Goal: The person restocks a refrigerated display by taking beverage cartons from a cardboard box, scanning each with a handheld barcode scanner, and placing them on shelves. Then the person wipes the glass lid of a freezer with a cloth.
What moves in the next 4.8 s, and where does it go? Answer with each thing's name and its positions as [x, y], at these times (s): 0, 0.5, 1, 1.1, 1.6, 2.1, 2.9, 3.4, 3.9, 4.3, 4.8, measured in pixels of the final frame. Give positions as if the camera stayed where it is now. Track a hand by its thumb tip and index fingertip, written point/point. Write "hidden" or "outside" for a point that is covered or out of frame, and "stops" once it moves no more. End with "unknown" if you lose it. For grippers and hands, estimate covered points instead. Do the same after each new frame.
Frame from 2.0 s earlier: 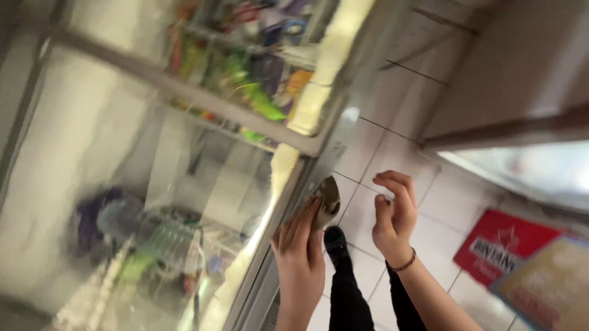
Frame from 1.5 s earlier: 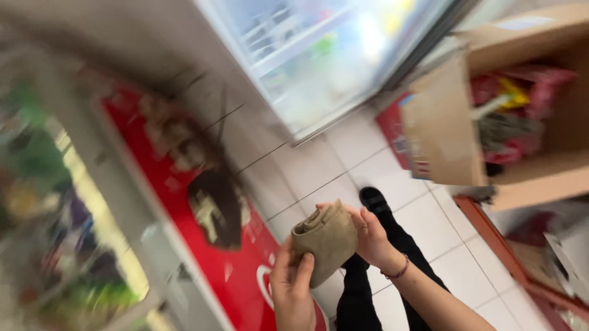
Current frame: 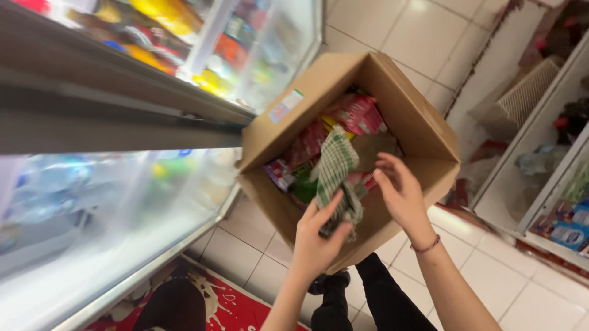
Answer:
green checkered cloth: [337, 180] [235, 317] outside outside outside outside outside outside outside outside outside
left hand: [346, 225]/[340, 195] outside/[183, 298] outside outside outside outside outside outside outside outside outside
right hand: [378, 175]/[379, 159] [314, 270]/[296, 219] [253, 301]/[242, 289] [243, 289]/[231, 266] [224, 286]/[211, 295] [198, 319]/outside outside outside outside outside outside

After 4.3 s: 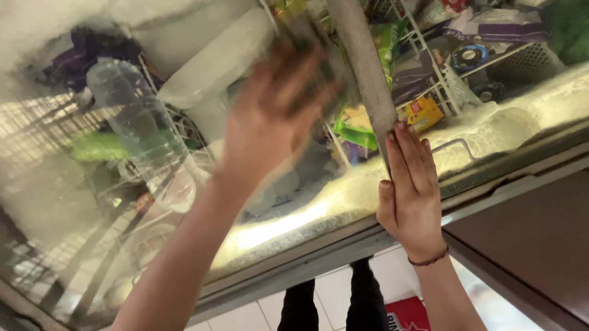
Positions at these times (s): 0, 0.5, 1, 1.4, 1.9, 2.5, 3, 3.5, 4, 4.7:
green checkered cloth: [308, 61] [259, 87] [202, 200] [272, 128] [102, 204] [117, 240] [43, 330] outside outside [190, 325]
left hand: [317, 109]/[340, 90] [285, 128]/[291, 100] [219, 221]/[230, 204] [293, 167]/[294, 147] [141, 216]/[101, 196] [152, 264]/[122, 238] outside/[57, 324] [33, 324]/outside outside outside
right hand: [390, 175]/[391, 137] [383, 177]/[384, 132] [316, 179]/[303, 133] [271, 174]/[270, 117] [181, 221]/[171, 171] [161, 231]/[152, 192] [131, 261]/[111, 233] [87, 317]/[64, 291] [93, 302]/[68, 278] [94, 303]/[71, 286]

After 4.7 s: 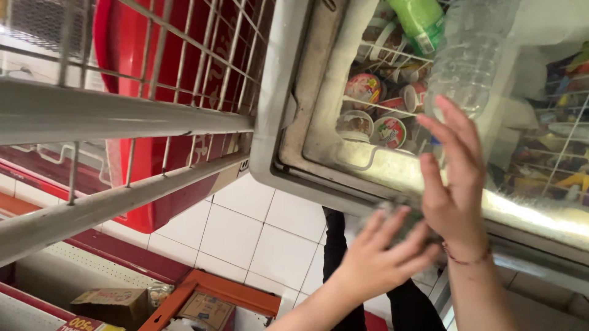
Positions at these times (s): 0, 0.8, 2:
green checkered cloth: [408, 230] [475, 242] outside
left hand: [416, 250]/[429, 242] [480, 271]/[518, 269] outside
right hand: [420, 150]/[417, 116] outside outside

